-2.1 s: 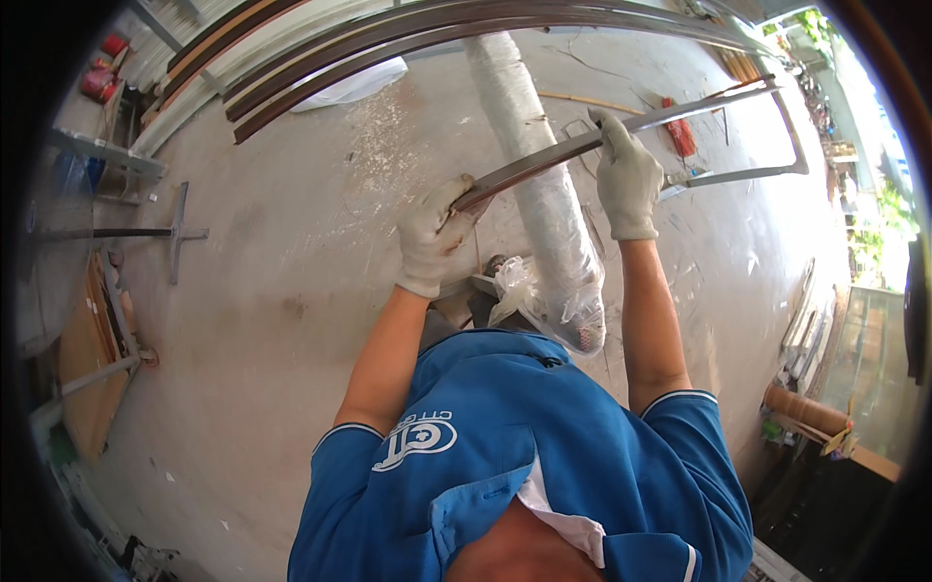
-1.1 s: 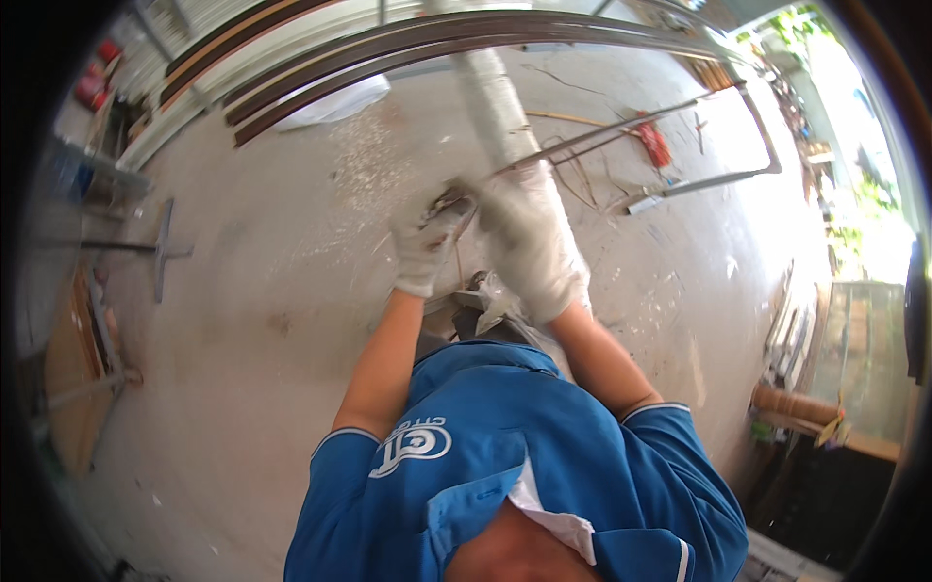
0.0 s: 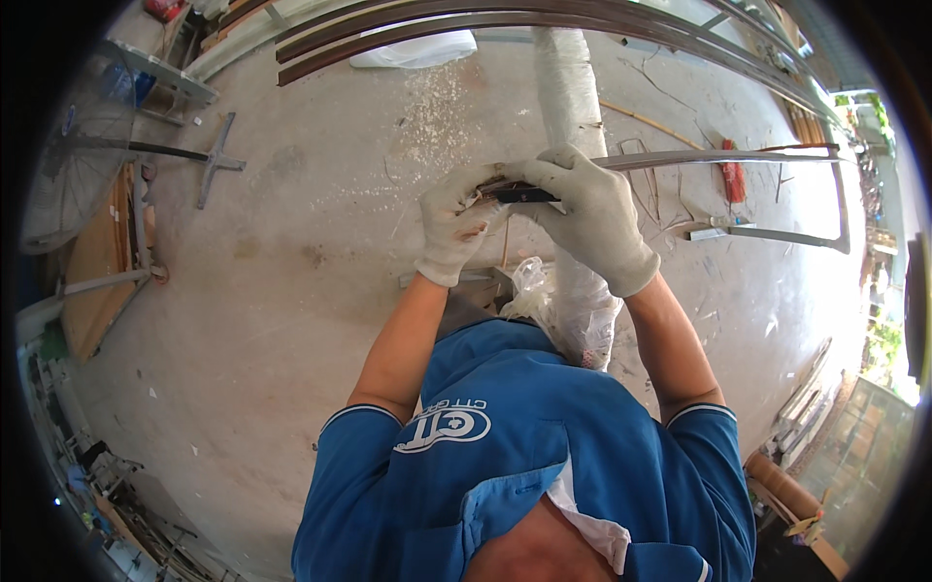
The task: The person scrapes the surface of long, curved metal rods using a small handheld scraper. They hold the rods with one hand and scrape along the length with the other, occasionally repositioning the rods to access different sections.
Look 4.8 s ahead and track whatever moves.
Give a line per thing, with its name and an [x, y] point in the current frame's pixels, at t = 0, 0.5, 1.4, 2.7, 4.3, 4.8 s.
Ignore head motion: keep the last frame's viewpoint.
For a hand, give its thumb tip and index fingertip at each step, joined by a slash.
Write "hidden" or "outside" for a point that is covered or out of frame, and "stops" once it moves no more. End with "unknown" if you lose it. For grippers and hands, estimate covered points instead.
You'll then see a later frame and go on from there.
long dark brown rod: [648, 159] [646, 156] [639, 159] [671, 151] [662, 154] [671, 153]
small black-handled scraper blade: [527, 195] [553, 189] [602, 215] [584, 173] [593, 166] hidden
left hand: [497, 200]/[499, 173] [511, 195]/[504, 174] [496, 198]/[494, 173] [502, 203]/[491, 180] [495, 204]/[487, 181] [478, 204]/[474, 183]
right hand: [526, 199]/[520, 169] [527, 197]/[529, 168] [573, 221]/[564, 215] [579, 177]/[576, 157] [594, 173]/[593, 141] [878, 147]/[870, 130]

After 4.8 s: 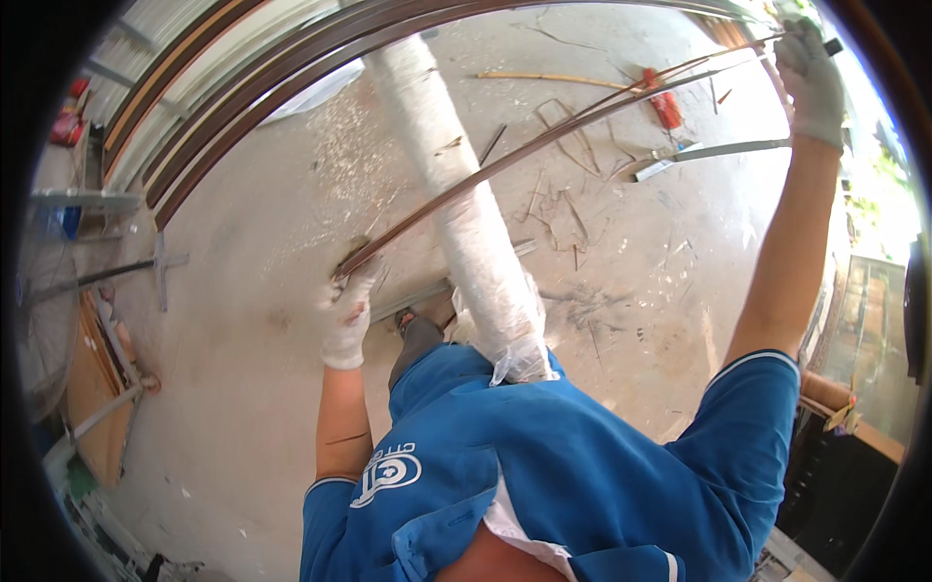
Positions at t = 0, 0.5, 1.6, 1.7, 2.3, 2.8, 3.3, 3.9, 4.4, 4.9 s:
long dark brown rod: [561, 129] [562, 129] [533, 142] [515, 154] [536, 138] [511, 157] [476, 180] [480, 178] [487, 174] [497, 170]
small black-handled scraper blade: [823, 48] hidden hidden hidden hidden [403, 277] [371, 278] [370, 274] [369, 270] [377, 271]
left hand: [372, 266]/[364, 245] [365, 262]/[355, 249] [385, 243]/[381, 228] [391, 240]/[387, 229] [386, 238]/[387, 230] [401, 239]/[392, 223] [387, 265]/[388, 228] [393, 263]/[387, 227] [396, 250]/[390, 231] [396, 250]/[391, 224]

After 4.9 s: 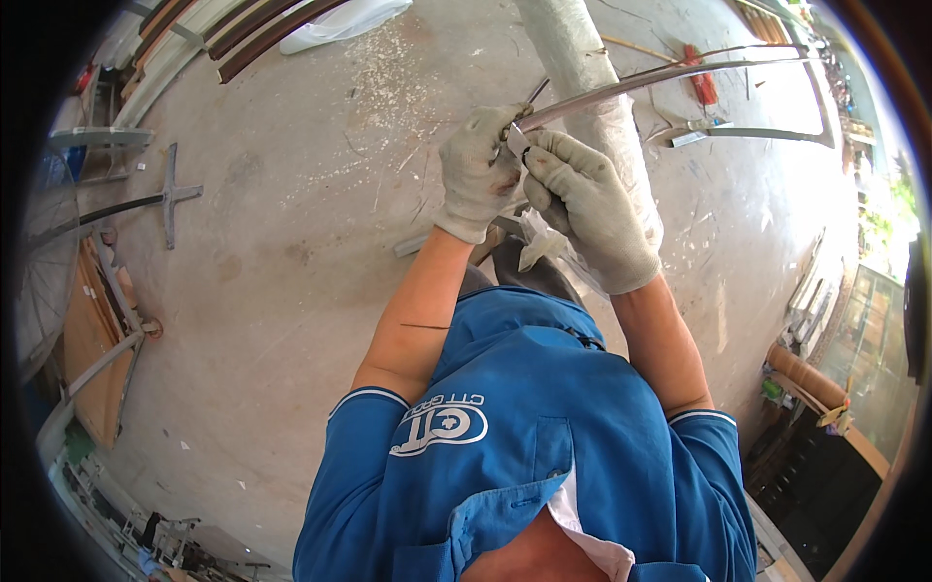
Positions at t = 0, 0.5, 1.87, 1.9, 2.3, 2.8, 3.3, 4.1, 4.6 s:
long dark brown rod: [648, 80] [647, 81] [644, 76] [654, 69] [652, 74] [674, 74] stops
small black-handled scraper blade: [520, 145] [531, 148] hidden hidden [663, 124] [622, 129] [621, 129] [629, 124] [633, 125]
left hand: [526, 135]/[525, 109] [531, 133]/[524, 110] [511, 129]/[486, 102] [504, 130]/[483, 106] [522, 127]/[508, 126] [542, 121]/[532, 123] stops
right hand: [532, 155]/[510, 156] [545, 155]/[524, 158] [671, 56]/[668, 52] [669, 54]/[666, 48] [657, 129]/[657, 97] [613, 136]/[618, 98] [617, 137]/[615, 100] [617, 128]/[618, 91] [625, 131]/[621, 96]

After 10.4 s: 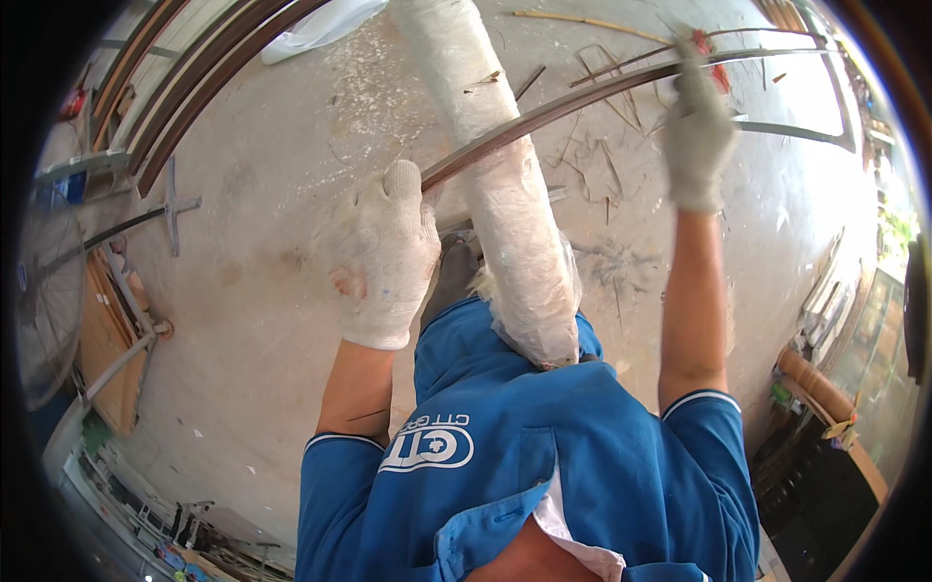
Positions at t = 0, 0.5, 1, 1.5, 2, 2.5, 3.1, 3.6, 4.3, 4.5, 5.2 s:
long dark brown rod: [612, 87] [614, 81] [620, 74] [611, 75] [592, 93] [634, 68] [680, 64] [726, 59] [688, 78] [671, 68] [706, 52]
small black-handled scraper blade: hidden hidden hidden [529, 137] [602, 94] [725, 41] [771, 63] hidden hidden hidden hidden
left hand: [413, 193]/[400, 191] [422, 189]/[404, 192] [422, 177]/[403, 185] [431, 173]/[408, 171] [432, 178]/[407, 186] [435, 177]/[397, 194] [514, 137]/[505, 109] [511, 135]/[474, 113] [515, 142]/[499, 121] [532, 133]/[505, 117] [530, 130]/[509, 115]
right hand: [680, 84]/[674, 49] [585, 141]/[555, 86] [489, 180]/[437, 145] [479, 158]/[489, 95] [549, 81]/[576, 61] [703, 28]/[696, 36] [774, 67]/[765, 52] [797, 53]/[793, 42] [739, 78]/[733, 59] [630, 135]/[607, 96] [783, 53]/[779, 32]

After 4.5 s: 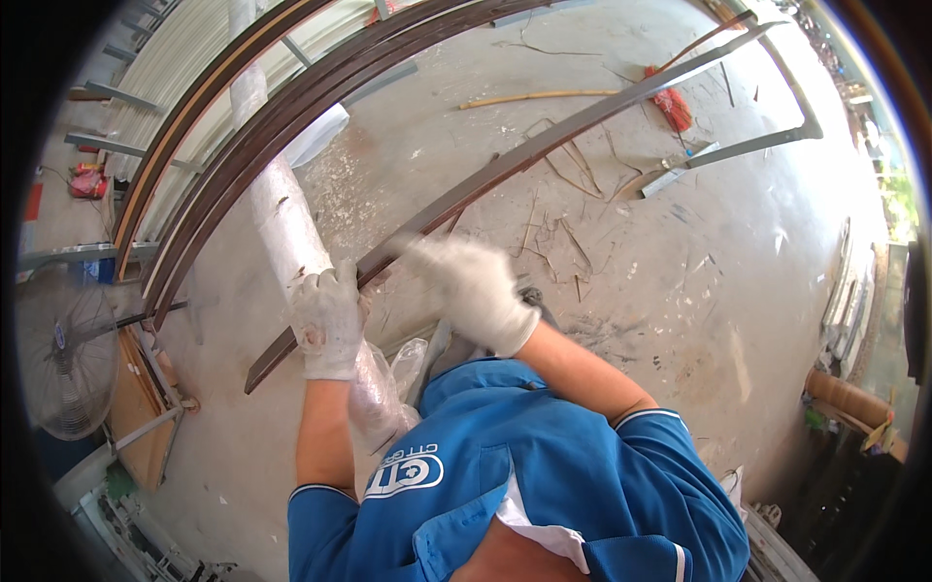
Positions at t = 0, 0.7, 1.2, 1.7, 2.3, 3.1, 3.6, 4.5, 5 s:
long dark brown rod: [510, 163] [543, 125] [488, 178] [466, 190] [574, 106] [568, 88] [522, 124] [471, 142] [448, 163]
left hand: [374, 283]/[346, 279] [364, 286]/[337, 284] [371, 288]/[351, 285] [384, 279]/[360, 277] [365, 281]/[330, 297] [351, 290]/[327, 302] [348, 289]/[328, 292] [360, 262]/[342, 263] [363, 265]/[342, 262]
right hand: [445, 267]/[411, 240] [684, 62]/[672, 38] [473, 233]/[431, 203] [481, 216]/[454, 179] [704, 48]/[695, 26] [679, 38]/[669, 14] [510, 153]/[479, 124] [422, 199]/[399, 171] [441, 186]/[429, 163]

